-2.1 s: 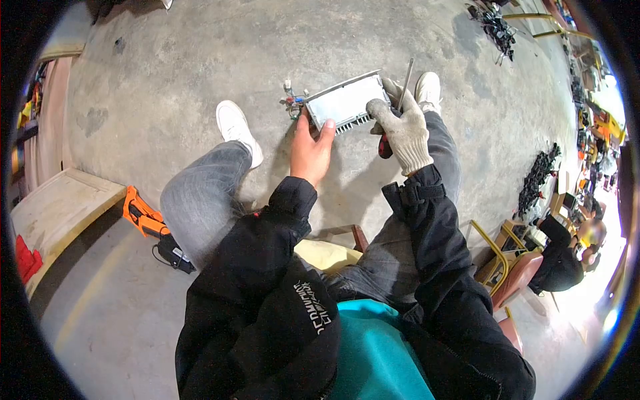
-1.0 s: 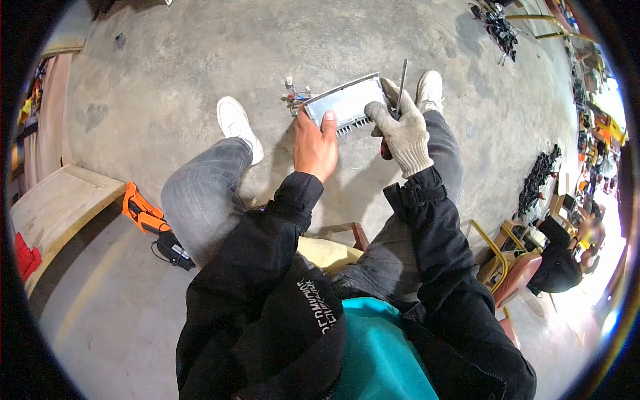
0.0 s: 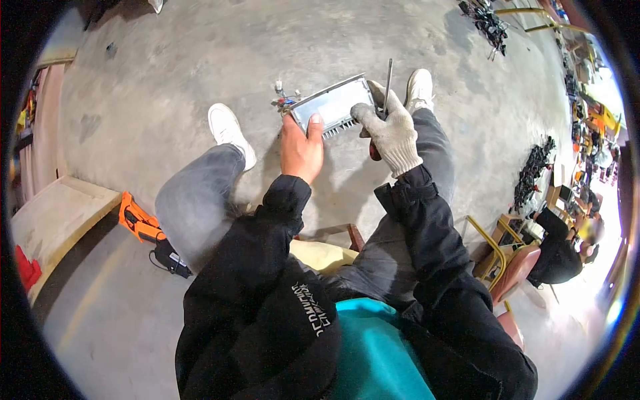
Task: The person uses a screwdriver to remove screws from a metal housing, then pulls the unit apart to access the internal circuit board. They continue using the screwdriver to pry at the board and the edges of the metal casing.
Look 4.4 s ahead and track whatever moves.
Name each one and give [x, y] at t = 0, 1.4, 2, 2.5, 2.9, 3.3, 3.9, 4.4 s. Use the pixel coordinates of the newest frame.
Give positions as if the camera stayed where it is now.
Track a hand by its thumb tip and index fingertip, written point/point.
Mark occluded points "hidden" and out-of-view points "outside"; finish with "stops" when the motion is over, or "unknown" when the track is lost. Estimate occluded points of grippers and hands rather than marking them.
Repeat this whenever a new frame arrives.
finned silver metal housing: [332, 107] [340, 107] [345, 105] [344, 103] [340, 97] [340, 95] [340, 97] [341, 101]
red and black screwdriver: [384, 111] [387, 112] [387, 112] [385, 114] [382, 161] [324, 182] [302, 170] [308, 160]
left hand: [315, 115]/[299, 113] [315, 132]/[293, 119] [338, 108]/[350, 101] [337, 99]/[351, 94] [328, 92]/[344, 87] [327, 89]/[342, 87] [327, 96]/[339, 93] [330, 94]/[337, 92]
right hand: [357, 108]/[368, 88] [362, 102]/[370, 97] [363, 102]/[371, 96] [367, 98]/[372, 95] [373, 156]/[376, 155] [313, 184]/[316, 184] [298, 180]/[300, 177] [303, 167]/[306, 165]

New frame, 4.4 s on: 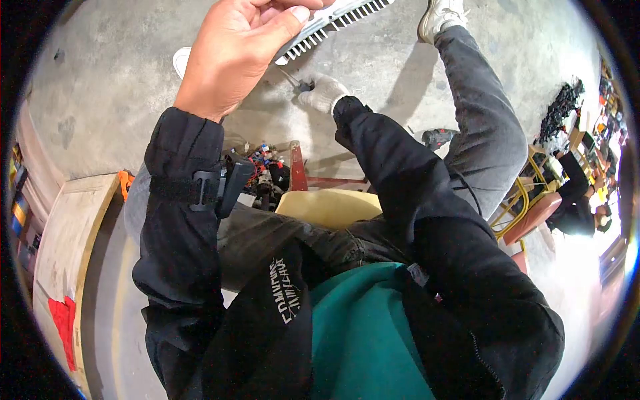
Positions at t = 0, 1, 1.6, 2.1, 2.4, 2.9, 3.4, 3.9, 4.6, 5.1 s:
finned silver metal housing: [328, 18] [336, 20] [328, 9] [330, 8] [330, 9] [329, 10] [329, 7] [329, 5] [333, 11] [337, 14]
red and black screwdriver: [304, 87] [403, 159] [410, 146] [410, 146] [412, 147] [413, 144] [445, 113] [456, 94] [453, 91] [532, 105]
left hand: [305, 9]/[319, 4] [310, 39]/[331, 29] [319, 50]/[343, 33] [324, 45]/[341, 39] [325, 46]/[342, 40] [325, 46]/[341, 42] [322, 44]/[335, 36] [323, 44]/[338, 39] [326, 47]/[343, 35] [326, 48]/[337, 19]
right hand: [299, 96]/[303, 92] [407, 185]/[405, 155] [424, 176]/[413, 139] [422, 176]/[414, 140] [423, 178]/[417, 139] [424, 177]/[419, 138] [489, 150]/[482, 111] [510, 129]/[510, 98] [500, 129]/[501, 98] [564, 154]/[571, 126]

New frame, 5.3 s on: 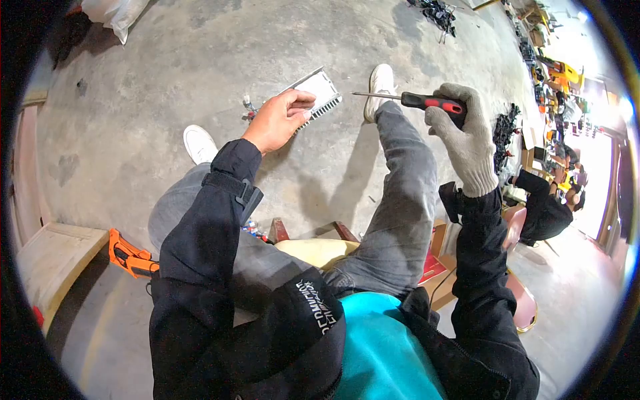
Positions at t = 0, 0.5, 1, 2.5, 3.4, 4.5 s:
red and black screwdriver: [412, 100] [391, 91] [387, 89] [377, 87] stops
right hand: [434, 110]/[444, 93] [410, 102]/[416, 76] [406, 100]/[411, 74] [396, 100]/[393, 72] [403, 94]/[403, 56] [396, 86]/[397, 59]

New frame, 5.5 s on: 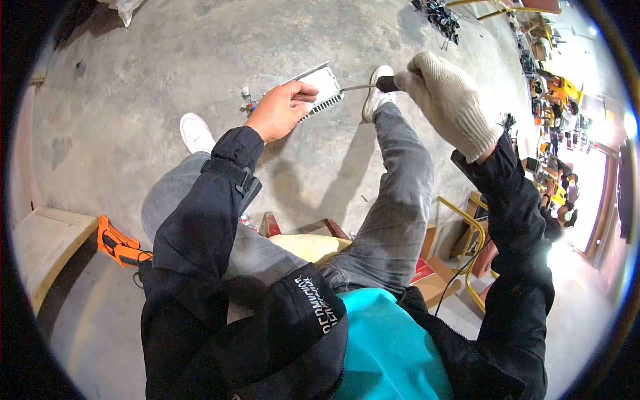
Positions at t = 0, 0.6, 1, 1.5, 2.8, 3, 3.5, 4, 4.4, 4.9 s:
right hand: [406, 90]/[413, 72] [405, 81]/[410, 64] [404, 83]/[405, 64] [404, 85]/[399, 67] [405, 88]/[402, 70] [399, 92]/[396, 71] [394, 92]/[397, 69] [395, 90]/[396, 65] [401, 86]/[399, 68] [401, 88]/[405, 66]

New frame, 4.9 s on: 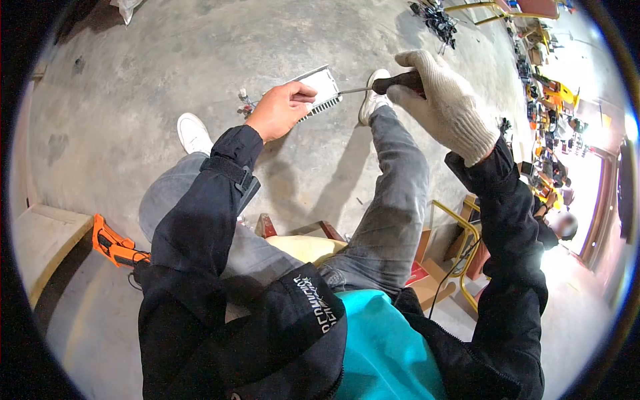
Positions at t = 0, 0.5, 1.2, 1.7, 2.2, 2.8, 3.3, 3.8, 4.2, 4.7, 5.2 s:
red and black screwdriver: [382, 86] [377, 84] [410, 67] [323, 159] [285, 168] [274, 162] [291, 158] [386, 140] [379, 130] stops
left hand: [305, 108]/[314, 95] [306, 108]/[315, 96] [304, 106]/[312, 95] [309, 103]/[314, 95] [308, 96]/[314, 89] [308, 94]/[312, 88] [308, 95]/[314, 88] [307, 103]/[317, 101] stops
right hand: [399, 91]/[404, 70] [395, 84]/[401, 67] [432, 58]/[438, 66] [333, 153]/[336, 157] [290, 170]/[290, 172] [279, 165]/[281, 164] [298, 160]/[302, 157] [412, 155]/[404, 141] [407, 143]/[399, 133] stops

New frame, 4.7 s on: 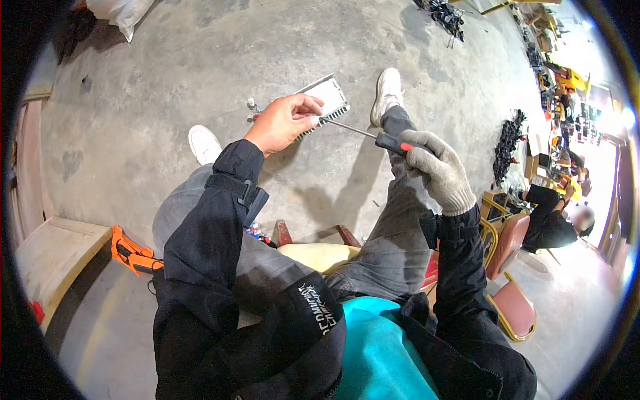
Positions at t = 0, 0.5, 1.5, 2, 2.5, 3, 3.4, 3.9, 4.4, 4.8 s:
red and black screwdriver: [384, 140] [385, 140] [384, 134] [395, 126] [406, 85] [381, 67] [379, 67] [366, 67] [357, 64] [357, 63]
right hand: [413, 154]/[405, 141] [414, 154]/[405, 139] [413, 143]/[409, 133] [422, 136]/[422, 121] [432, 97]/[436, 74] [408, 79]/[404, 50] [406, 80]/[401, 49] [394, 78]/[381, 56] [378, 66]/[368, 47] [370, 65]/[365, 34]

